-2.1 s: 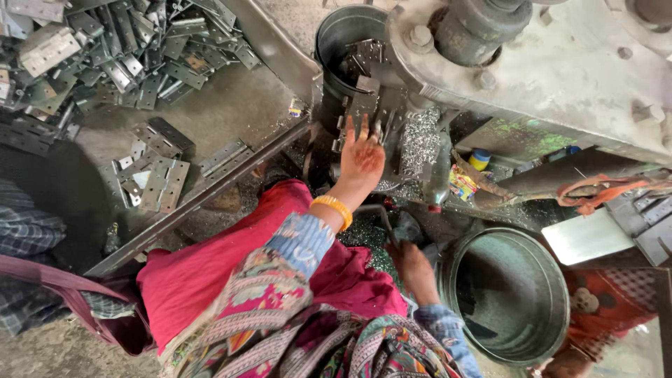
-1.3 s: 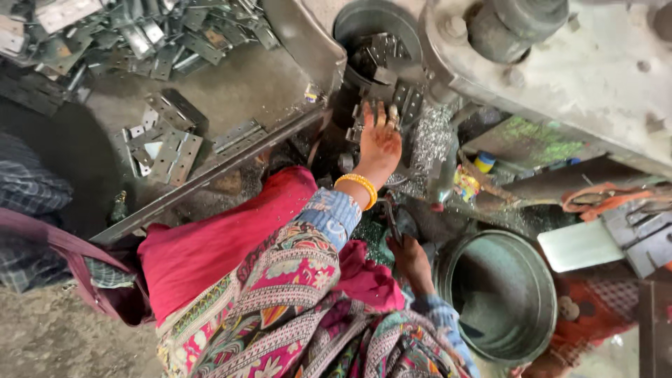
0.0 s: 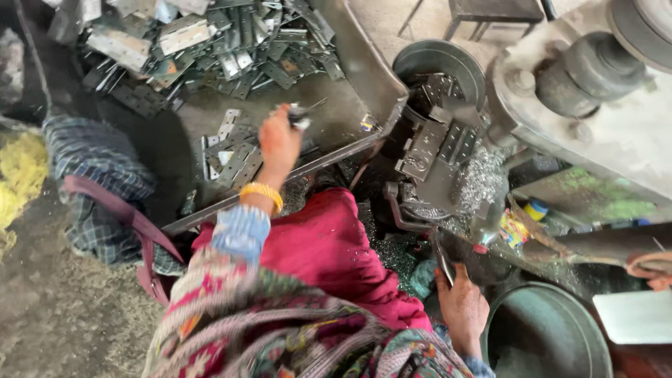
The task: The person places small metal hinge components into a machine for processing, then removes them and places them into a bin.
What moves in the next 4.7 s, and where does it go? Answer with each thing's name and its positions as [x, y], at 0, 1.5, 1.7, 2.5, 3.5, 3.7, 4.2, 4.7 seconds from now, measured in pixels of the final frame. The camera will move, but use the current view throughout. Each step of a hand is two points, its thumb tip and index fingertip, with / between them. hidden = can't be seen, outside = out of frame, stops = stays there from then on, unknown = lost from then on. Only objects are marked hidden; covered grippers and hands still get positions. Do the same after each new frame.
bent metal lever handle: [441, 255] [429, 249] [428, 254] [421, 256] [443, 254] [430, 254] [426, 256] [423, 257]
steel hinge: [296, 116] [431, 162] [431, 162] [430, 152] hidden hidden hidden hidden
left hand: [300, 126]/[292, 108] [430, 168]/[434, 147] [434, 178]/[437, 160] [442, 166]/[441, 150] [428, 195]/[430, 177] [443, 185]/[438, 174] [438, 184]/[438, 173] [421, 155]/[429, 142]
right hand: [439, 271]/[458, 265] [426, 272]/[436, 278] [423, 279]/[430, 278] [417, 276]/[427, 280] [433, 270]/[453, 265] [426, 273]/[439, 275] [420, 275]/[429, 281] [419, 280]/[432, 286]

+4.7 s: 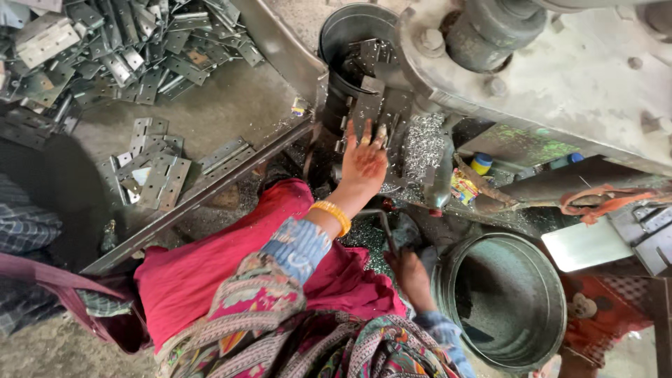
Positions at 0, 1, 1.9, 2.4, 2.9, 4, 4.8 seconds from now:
bent metal lever handle: [386, 229] [401, 231] [402, 218] [399, 221] [394, 223] stops
steel hinge: [165, 183] [165, 183] [299, 126] [376, 145] [372, 143] [370, 133] hidden
left hand: [361, 129]/[366, 114] [294, 167]/[290, 153] [278, 138]/[280, 129] [381, 163]/[379, 149] [385, 162]/[381, 151] [368, 136]/[376, 117] [360, 126]/[356, 108]
right hand: [387, 253]/[401, 255] [402, 248]/[421, 245] [400, 234]/[416, 223] [397, 241]/[411, 235] [393, 246]/[401, 250] [393, 248]/[403, 249] [388, 248]/[398, 250]

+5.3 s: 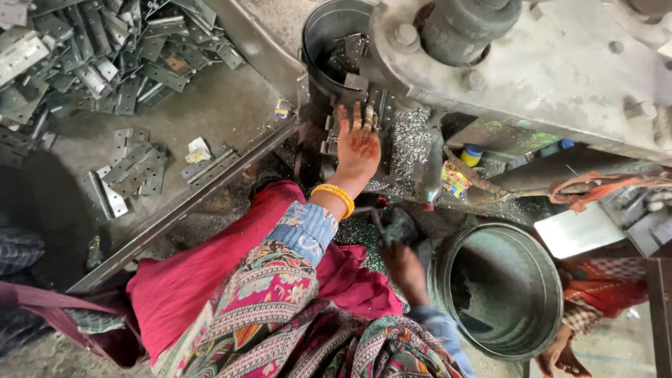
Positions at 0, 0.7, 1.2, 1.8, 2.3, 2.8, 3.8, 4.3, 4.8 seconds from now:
bent metal lever handle: [379, 225] [392, 216] [392, 218] [386, 221] [386, 218] [383, 227] [388, 217] [383, 227] [391, 222]
steel hinge: [136, 168] [136, 168] [136, 168] [136, 168] [136, 168] [136, 168] [136, 168] [136, 168] [144, 181]
left hand: [341, 113]/[354, 100] [378, 158]/[382, 143] [363, 172]/[366, 149] [372, 159]/[367, 148] [370, 153]/[368, 140] [364, 152]/[368, 131] [350, 108]/[355, 93] [362, 136]/[361, 116] [142, 184]/[120, 171]
right hand: [381, 248]/[392, 249] [390, 229]/[407, 217] [387, 236]/[403, 222] [390, 245]/[399, 249] [388, 238]/[397, 244] [382, 244]/[392, 252] [387, 235]/[396, 243] [382, 251]/[393, 250] [400, 227]/[417, 220]

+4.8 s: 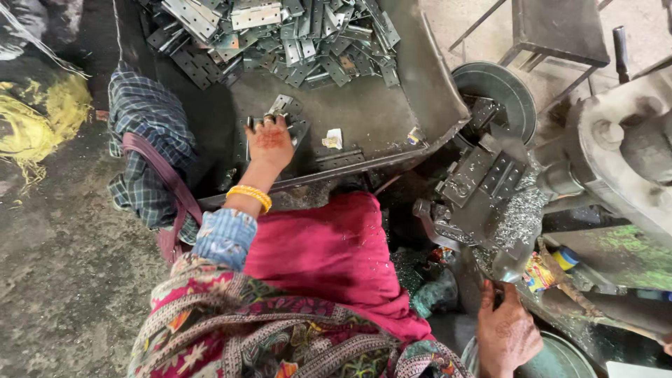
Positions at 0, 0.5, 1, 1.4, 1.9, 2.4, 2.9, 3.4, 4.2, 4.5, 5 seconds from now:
bent metal lever handle: [475, 273] [477, 278] [474, 272] [453, 279] [449, 280] [443, 278] [449, 274] [471, 282] [475, 281] [454, 277] [456, 274]
steel hinge: [286, 131] [311, 138] [478, 209] [472, 196] [472, 193] [473, 184] hidden hidden hidden hidden hidden
left hand: [283, 133]/[273, 116] [308, 145]/[300, 126] [479, 229]/[488, 209] [475, 209]/[478, 195] [474, 217]/[476, 198] [464, 178]/[474, 159] [472, 165]/[493, 158] [468, 222]/[481, 204] [456, 225]/[450, 221] [470, 201]/[476, 185] [454, 180]/[463, 166]
right hand: [485, 282]/[501, 285] [492, 288]/[512, 292] [466, 286]/[487, 280] [449, 295]/[458, 305] [439, 297]/[444, 305] [442, 302]/[447, 311] [442, 303]/[448, 313] [467, 299]/[484, 299] [466, 293]/[486, 290] [452, 294]/[463, 299] [449, 293]/[456, 299]

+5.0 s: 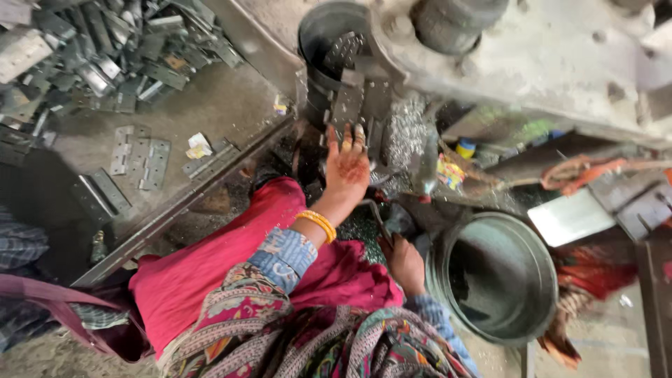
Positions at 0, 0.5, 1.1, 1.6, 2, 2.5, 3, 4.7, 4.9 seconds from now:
steel hinge: [149, 164] [149, 164] [149, 164] [149, 164] [149, 164] [146, 178] [315, 140] [349, 131] [343, 127]
left hand: [330, 140]/[330, 123] [347, 153]/[346, 136] [340, 131]/[333, 112] [335, 129]/[334, 112] [278, 134]/[277, 116] [155, 187]/[132, 176] [321, 167]/[321, 163] [335, 139]/[336, 116] [330, 122]/[344, 106]
right hand: [378, 240]/[389, 241] [379, 246]/[389, 249] [381, 248]/[394, 254] [374, 256]/[387, 249] [388, 258]/[409, 256] [387, 233]/[408, 219] [381, 232]/[402, 223] [375, 252]/[386, 252] [382, 252]/[394, 253]

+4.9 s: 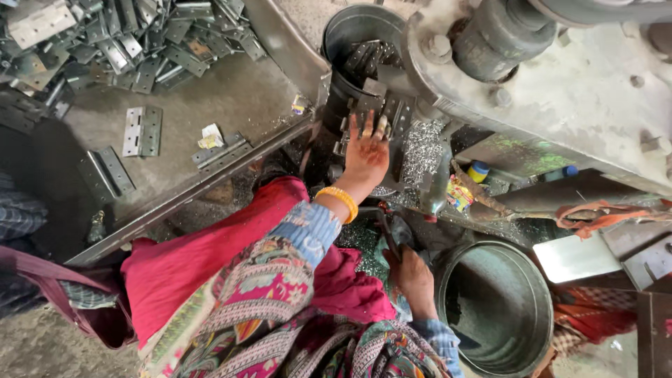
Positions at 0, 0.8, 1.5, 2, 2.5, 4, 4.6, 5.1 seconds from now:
bent metal lever handle: [386, 233] [397, 221] [381, 235] [388, 230] [385, 234] [395, 232] [393, 229] [394, 225]
narrow folded steel hinge: [222, 152] [222, 152] [222, 152] [222, 152] [222, 152] [222, 152] [238, 138] [376, 137]
left hand: [356, 119]/[373, 105] [416, 162]/[424, 144] [387, 169]/[386, 152] [385, 157]/[384, 140] [360, 145]/[369, 132] [246, 144]/[238, 131] [230, 144]/[220, 124] [373, 153]/[383, 135]
right hand: [385, 257]/[397, 259] [399, 233]/[416, 226] [379, 258]/[391, 261] [385, 250]/[398, 255] [385, 255]/[393, 264] [397, 249]/[417, 242] [394, 245]/[415, 232] [393, 243]/[410, 231]

